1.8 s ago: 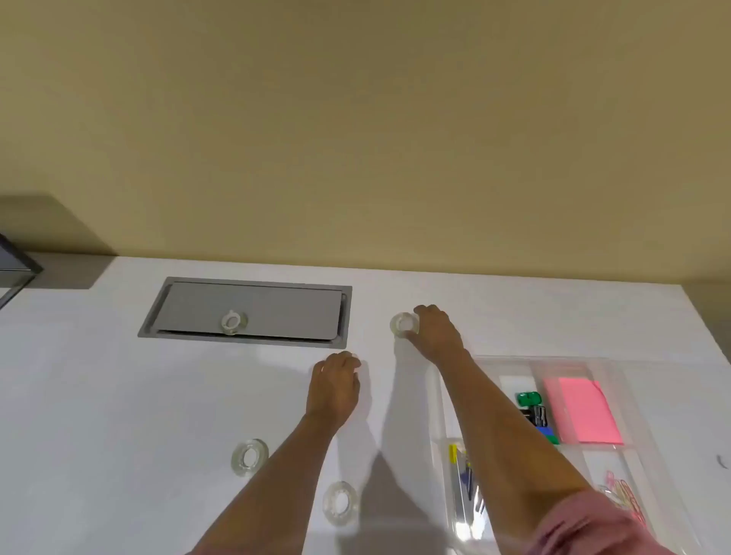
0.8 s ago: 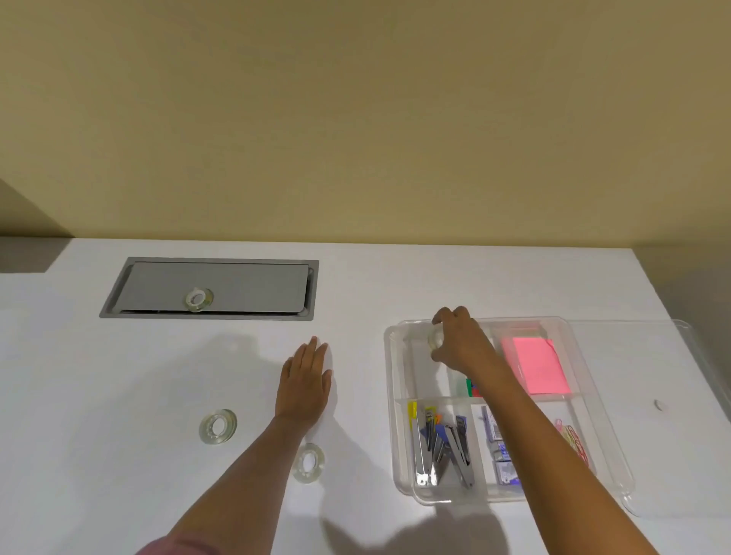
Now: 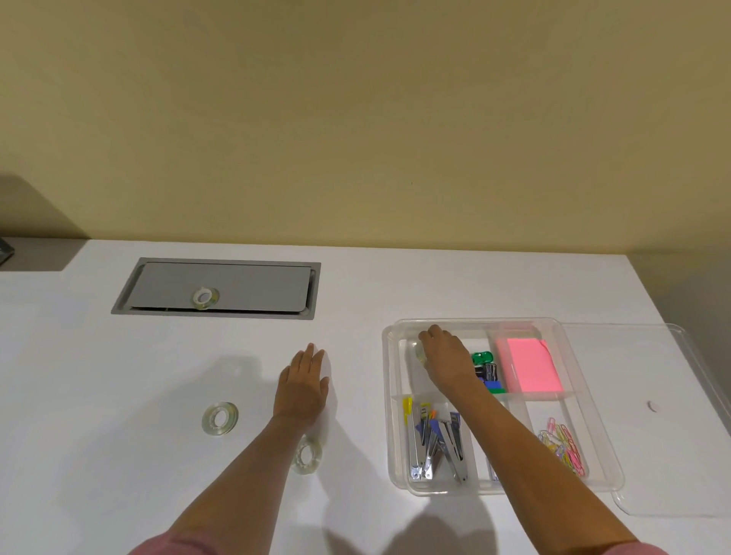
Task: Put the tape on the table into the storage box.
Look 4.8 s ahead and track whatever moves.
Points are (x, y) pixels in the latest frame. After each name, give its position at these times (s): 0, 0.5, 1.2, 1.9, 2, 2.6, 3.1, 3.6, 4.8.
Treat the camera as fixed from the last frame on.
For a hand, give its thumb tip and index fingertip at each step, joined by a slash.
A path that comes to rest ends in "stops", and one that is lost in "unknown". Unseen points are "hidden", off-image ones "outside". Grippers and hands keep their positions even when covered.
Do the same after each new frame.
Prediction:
clear tape roll: (204, 298) (204, 298) (204, 298) (199, 296) (197, 297) (279, 298) (416, 340) (422, 353) (431, 365)
left hand: (320, 395)/(317, 365) (320, 400)/(317, 369) (235, 357)/(234, 334) (167, 341)/(171, 319) (169, 343)/(172, 322) (207, 353)/(206, 329) (286, 365)/(281, 344) (300, 372)/(293, 349) (223, 407)/(224, 389)
right hand: (433, 358)/(423, 337) (449, 377)/(433, 363) (302, 315)/(299, 299) (189, 300)/(202, 279) (190, 299)/(198, 280) (272, 304)/(277, 284) (414, 351)/(419, 326) (438, 367)/(431, 347) (272, 477)/(290, 435)

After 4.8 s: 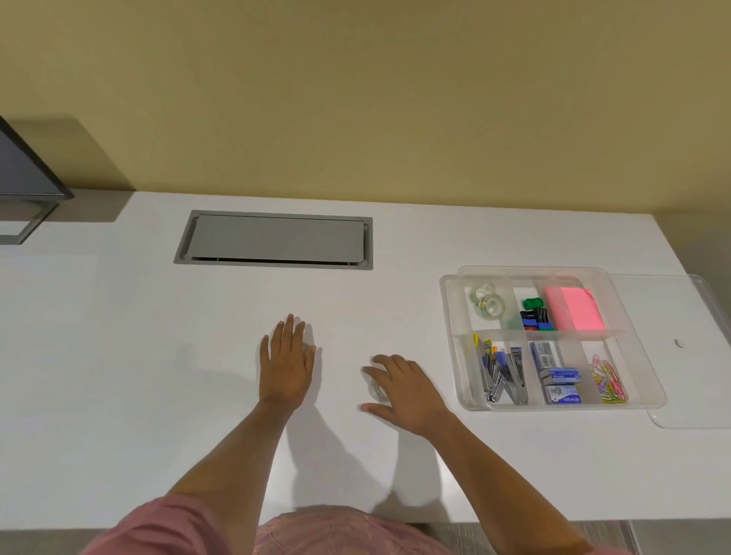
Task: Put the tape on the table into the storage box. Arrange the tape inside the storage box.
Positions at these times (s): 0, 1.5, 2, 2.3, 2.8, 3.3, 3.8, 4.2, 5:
clear tape roll: (378, 388) (471, 290) (474, 292) (469, 293) (469, 293) (469, 293) hidden hidden hidden
clear tape roll: (299, 356) (299, 356) (299, 356) (299, 356) (299, 356) (336, 326) (481, 299) hidden hidden
left hand: (309, 344)/(299, 331) (382, 332)/(370, 330) (377, 329)/(367, 324) (336, 323)/(331, 307) (263, 339)/(263, 325) (283, 345)/(281, 325) (354, 344)/(344, 321) (398, 328)/(385, 314) (489, 301)/(482, 290)
right hand: (360, 404)/(367, 370) (473, 301)/(482, 280) (480, 297)/(481, 282) (418, 293)/(415, 280) (289, 375)/(297, 334) (333, 335)/(340, 304) (472, 311)/(486, 287) (482, 318)/(483, 295) (509, 312)/(503, 303)

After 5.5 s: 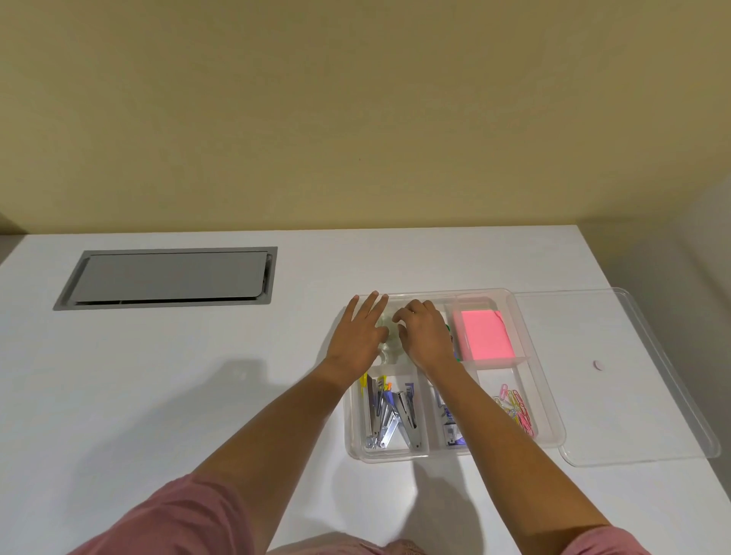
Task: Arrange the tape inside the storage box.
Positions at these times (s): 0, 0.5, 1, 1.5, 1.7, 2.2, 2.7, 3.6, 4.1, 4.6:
left hand: (380, 340)/(384, 333) (372, 333)/(376, 327) (371, 343)/(373, 327) (367, 341)/(370, 321) (368, 340)/(375, 328) (367, 337)/(373, 327) (370, 330)/(370, 321) (370, 332)/(368, 325) (373, 331)/(372, 315) (368, 332)/(368, 315)
right hand: (407, 336)/(400, 328) (403, 349)/(404, 335) (412, 338)/(406, 330) (409, 346)/(402, 343) (412, 372)/(404, 360) (404, 340)/(394, 333) (396, 358)/(403, 350) (401, 357)/(403, 336) (406, 353)/(399, 328) (398, 327)/(385, 312)

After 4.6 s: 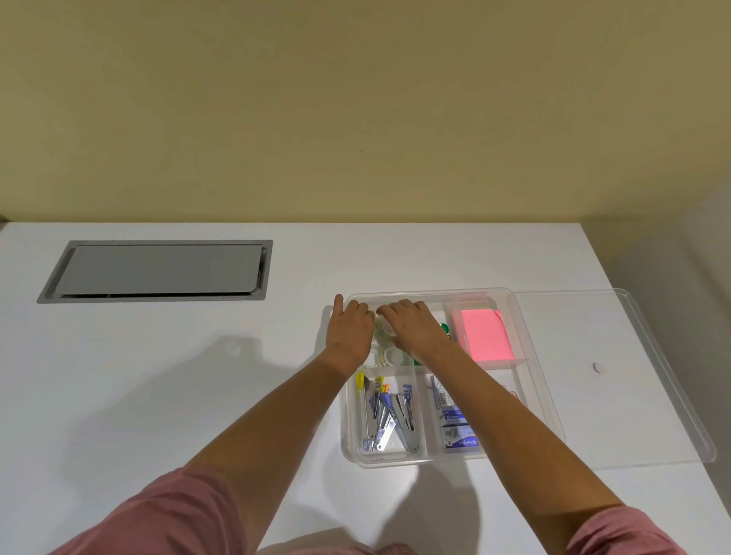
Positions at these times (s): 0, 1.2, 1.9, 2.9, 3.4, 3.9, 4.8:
left hand: (365, 331)/(366, 313) (366, 343)/(368, 317) (371, 329)/(371, 313) (373, 323)/(367, 315) (372, 325)/(368, 317) (368, 340)/(366, 331) (354, 335)/(370, 325)
right hand: (396, 326)/(383, 310) (386, 355)/(381, 337) (390, 319)/(385, 300) (387, 322)/(381, 307) (387, 326)/(383, 307) (391, 347)/(385, 332) (409, 343)/(394, 329)

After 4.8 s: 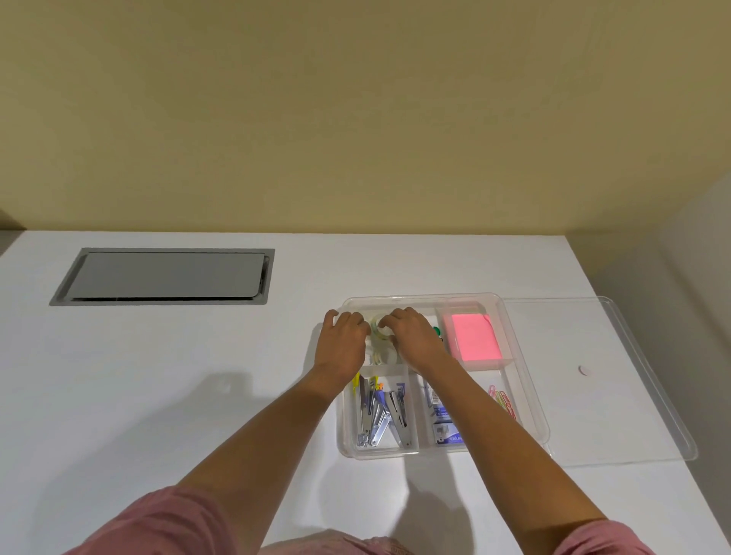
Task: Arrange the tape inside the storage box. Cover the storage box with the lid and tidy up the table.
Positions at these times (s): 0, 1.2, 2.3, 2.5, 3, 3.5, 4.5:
clear plastic lid: (585, 374) (585, 374) (615, 366) (651, 340) (640, 294) (559, 208) (447, 371)
left hand: (350, 336)/(365, 327) (475, 340)/(478, 329) (563, 321)/(526, 329) (568, 295)/(549, 311) (539, 224)/(558, 231) (417, 191)/(425, 190) (349, 299)/(356, 296)
right hand: (402, 345)/(388, 332) (534, 359)/(532, 338) (696, 336)/(681, 342) outside/(723, 301) (698, 249)/(693, 232) (660, 214)/(648, 203) (531, 314)/(529, 297)

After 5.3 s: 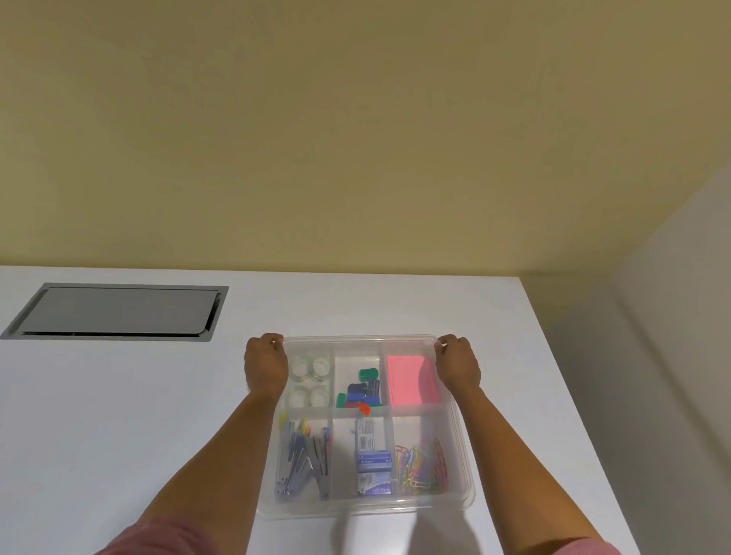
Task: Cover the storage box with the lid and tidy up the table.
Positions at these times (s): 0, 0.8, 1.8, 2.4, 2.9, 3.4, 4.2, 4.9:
left hand: (273, 341)/(278, 339) (274, 338)/(281, 338) (290, 364)/(276, 344) (306, 431)/(299, 395) (307, 437)/(300, 400) (302, 433)/(297, 399) (258, 477)/(270, 473) (260, 461)/(267, 457)
right hand: (443, 343)/(443, 344) (433, 333)/(434, 348) (424, 359)/(437, 334) (414, 442)/(419, 396) (414, 439)/(418, 398) (430, 429)/(437, 399) (461, 476)/(454, 471) (459, 463)/(453, 456)

